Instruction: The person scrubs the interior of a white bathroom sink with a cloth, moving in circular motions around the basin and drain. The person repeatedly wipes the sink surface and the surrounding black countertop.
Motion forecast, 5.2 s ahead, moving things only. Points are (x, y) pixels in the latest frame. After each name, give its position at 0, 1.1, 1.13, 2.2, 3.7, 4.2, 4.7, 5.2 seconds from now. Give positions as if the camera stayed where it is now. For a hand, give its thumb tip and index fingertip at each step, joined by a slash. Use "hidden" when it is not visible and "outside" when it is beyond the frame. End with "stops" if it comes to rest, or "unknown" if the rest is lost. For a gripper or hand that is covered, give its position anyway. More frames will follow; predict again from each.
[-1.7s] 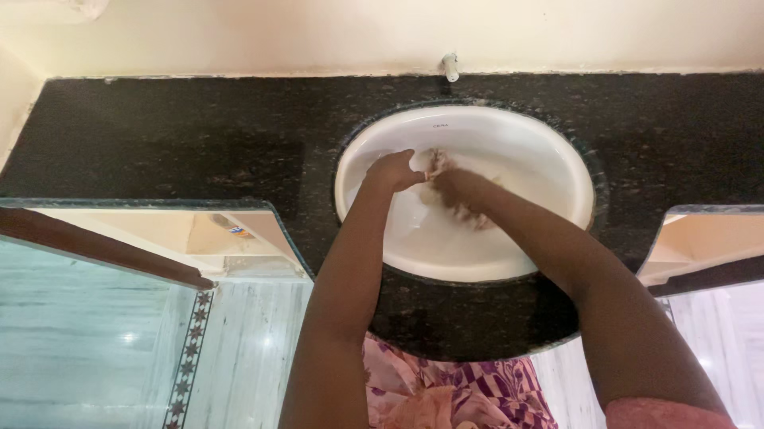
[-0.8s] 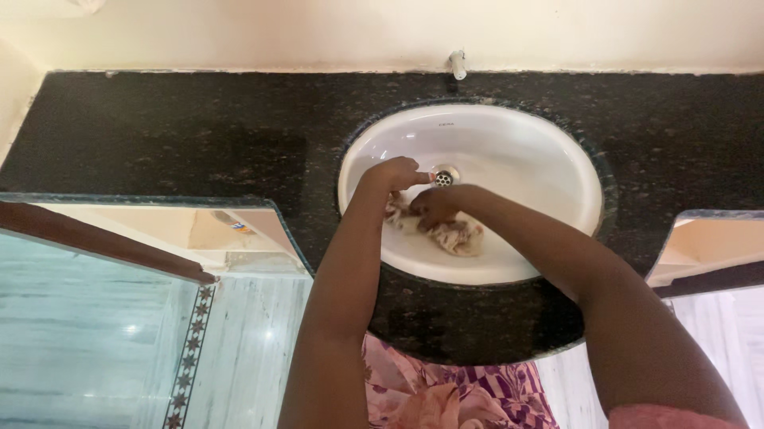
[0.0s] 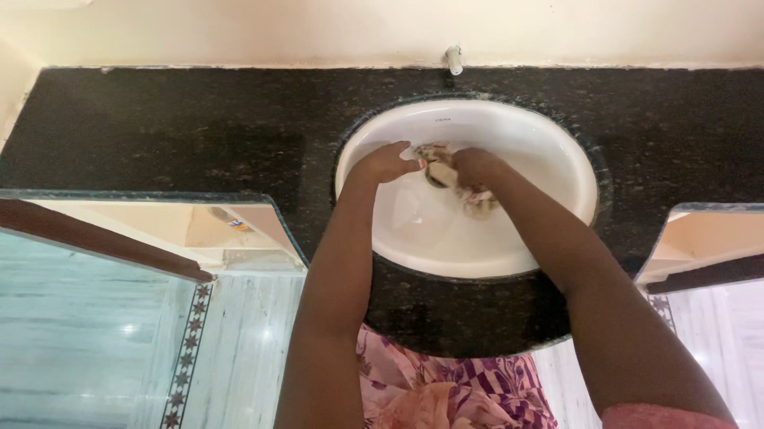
cream patterned cloth: (454, 179) (476, 223) (466, 232) (449, 174) (430, 232) (449, 159) (408, 199) (457, 234)
right hand: (462, 186)/(458, 174) (463, 202)/(460, 191) (454, 212)/(450, 199) (447, 191)/(441, 174) (415, 231)/(432, 222) (433, 180)/(436, 156) (412, 204)/(396, 191) (433, 231)/(431, 220)

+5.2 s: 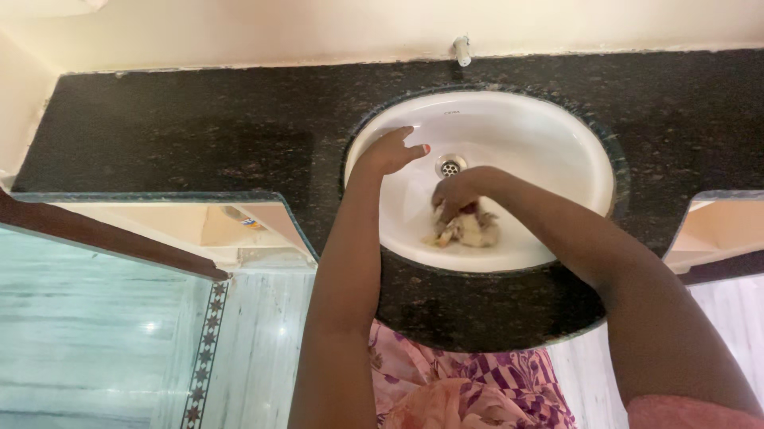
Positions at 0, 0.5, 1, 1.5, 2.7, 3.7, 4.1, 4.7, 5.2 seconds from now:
cream patterned cloth: (466, 228) (458, 140) (442, 223) (434, 228) (442, 190) (402, 212) (449, 113) (557, 144) (390, 223)
left hand: (427, 152)/(409, 128) (425, 151)/(407, 127) (426, 154)/(408, 130) (430, 174)/(421, 163) (434, 167)/(412, 147) (422, 155)/(400, 131) (420, 153)/(395, 124) (418, 147)/(397, 122) (407, 99)/(389, 75)
right hand: (441, 226)/(438, 215) (463, 168)/(457, 157) (433, 219)/(419, 204) (429, 232)/(410, 213) (439, 194)/(424, 190) (403, 220)/(383, 201) (460, 132)/(446, 121) (547, 168)/(540, 160) (375, 213)/(370, 199)

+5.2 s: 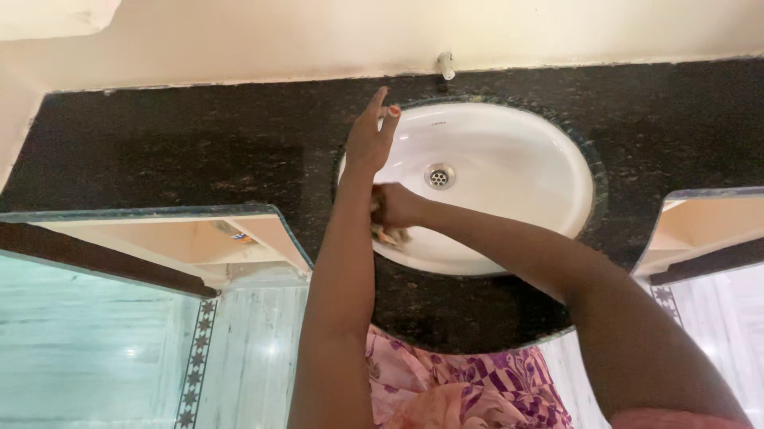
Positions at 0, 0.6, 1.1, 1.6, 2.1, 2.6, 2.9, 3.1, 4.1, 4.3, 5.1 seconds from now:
cream patterned cloth: (388, 229) (480, 162) (435, 232) (423, 172) (527, 168) (385, 226) (435, 94) (507, 91) (496, 169) (429, 188) (468, 238)
left hand: (401, 108)/(383, 87) (419, 129)/(392, 106) (419, 135)/(394, 110) (417, 143)/(398, 116) (420, 143)/(399, 116) (399, 105)/(379, 89) (411, 120)/(374, 85) (417, 133)/(390, 97) (423, 143)/(401, 115) (421, 143)/(401, 115) (487, 192)/(468, 154)
right hand: (373, 219)/(368, 206) (458, 157)/(458, 150) (436, 243)/(429, 238) (421, 193)/(411, 181) (544, 184)/(522, 181) (396, 242)/(376, 229) (433, 123)/(425, 115) (509, 116)/(490, 107) (500, 174)/(501, 165) (424, 185)/(413, 173) (469, 259)/(454, 229)

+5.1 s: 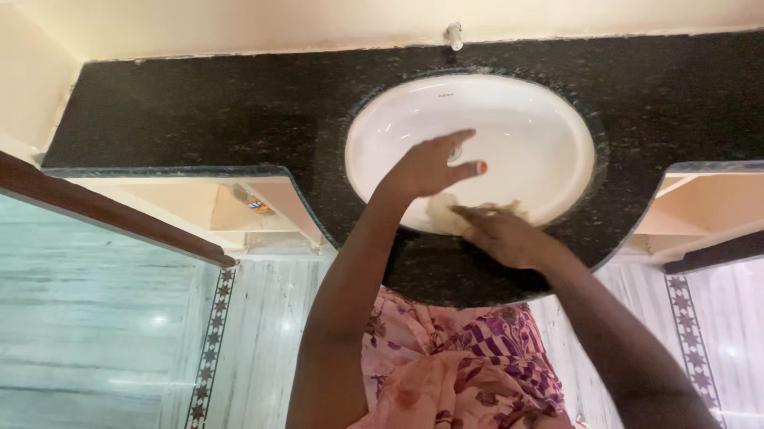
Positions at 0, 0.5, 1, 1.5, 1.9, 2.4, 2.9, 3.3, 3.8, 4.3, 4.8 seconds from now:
cream patterned cloth: (466, 214) (513, 225) (454, 213) (448, 221) (540, 212) (409, 226) (382, 204) (539, 217) (434, 227) (332, 125) (325, 139)
left hand: (483, 168)/(468, 133) (550, 289)/(518, 217) (445, 235)/(413, 183) (468, 233)/(416, 189) (563, 289)/(526, 221) (376, 254)/(378, 224) (379, 218)/(375, 213) (525, 262)/(521, 228) (383, 249)/(397, 227) (314, 136)/(317, 125) (313, 154)/(313, 149)
right hand: (465, 234)/(453, 206) (505, 273)/(501, 259) (421, 258)/(415, 216) (450, 249)/(428, 215) (528, 235)/(525, 209) (388, 250)/(397, 223) (384, 214)/(376, 200) (536, 237)/(524, 210) (412, 255)/(409, 219) (329, 136)/(331, 126) (330, 150)/(325, 141)

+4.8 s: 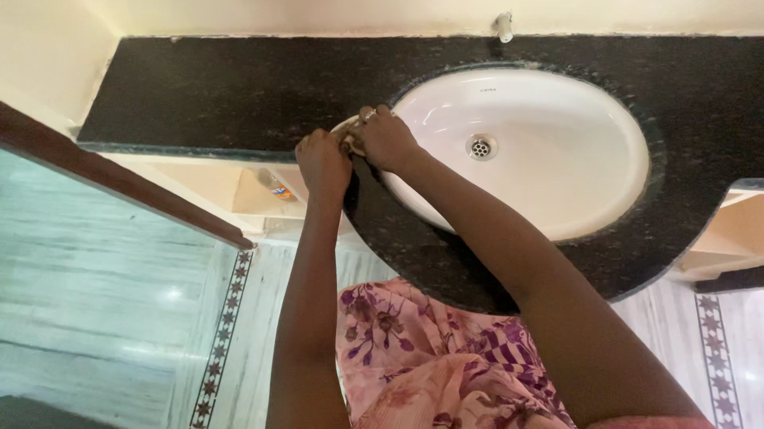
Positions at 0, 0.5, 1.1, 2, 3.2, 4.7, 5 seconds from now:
cream patterned cloth: (352, 131) (444, 239) (485, 254) (608, 102) (611, 172) (517, 169) (449, 236)
left hand: (340, 146)/(340, 140) (436, 263)/(435, 247) (458, 282)/(458, 270) (580, 118)/(581, 115) (572, 195)/(570, 193) (472, 145)/(470, 130) (471, 151)/(470, 136)
right hand: (357, 142)/(353, 133) (454, 256)/(443, 240) (475, 280)/(466, 257) (600, 130)/(597, 118) (590, 197)/(593, 199) (480, 187)/(480, 166) (438, 237)/(429, 220)

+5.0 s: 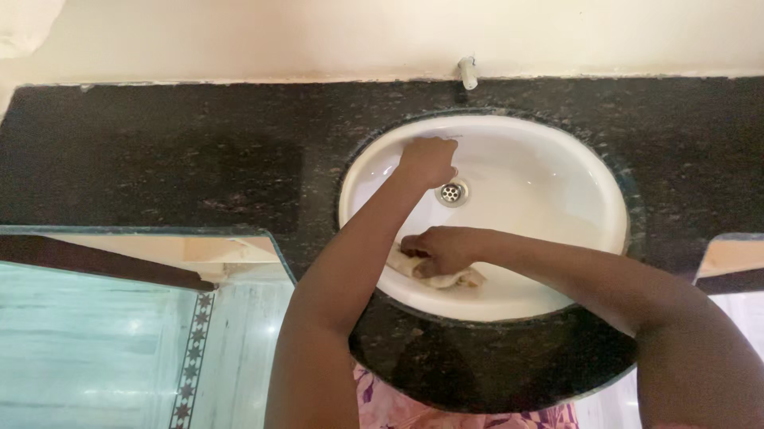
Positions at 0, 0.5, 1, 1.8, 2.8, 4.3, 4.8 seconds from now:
cream patterned cloth: (434, 271) (438, 266) (444, 205) (440, 267) (434, 244) (451, 118) (525, 196)
left hand: (450, 172)/(448, 155) (455, 148)/(452, 126) (435, 161)/(433, 103) (438, 164)/(435, 106) (439, 162)/(436, 105) (440, 137)/(419, 93) (446, 140)/(423, 109)
right hand: (423, 274)/(410, 252) (427, 265)/(421, 250) (439, 221)/(423, 196) (428, 268)/(417, 261) (426, 250)/(403, 231) (427, 163)/(424, 153) (537, 213)/(536, 200)

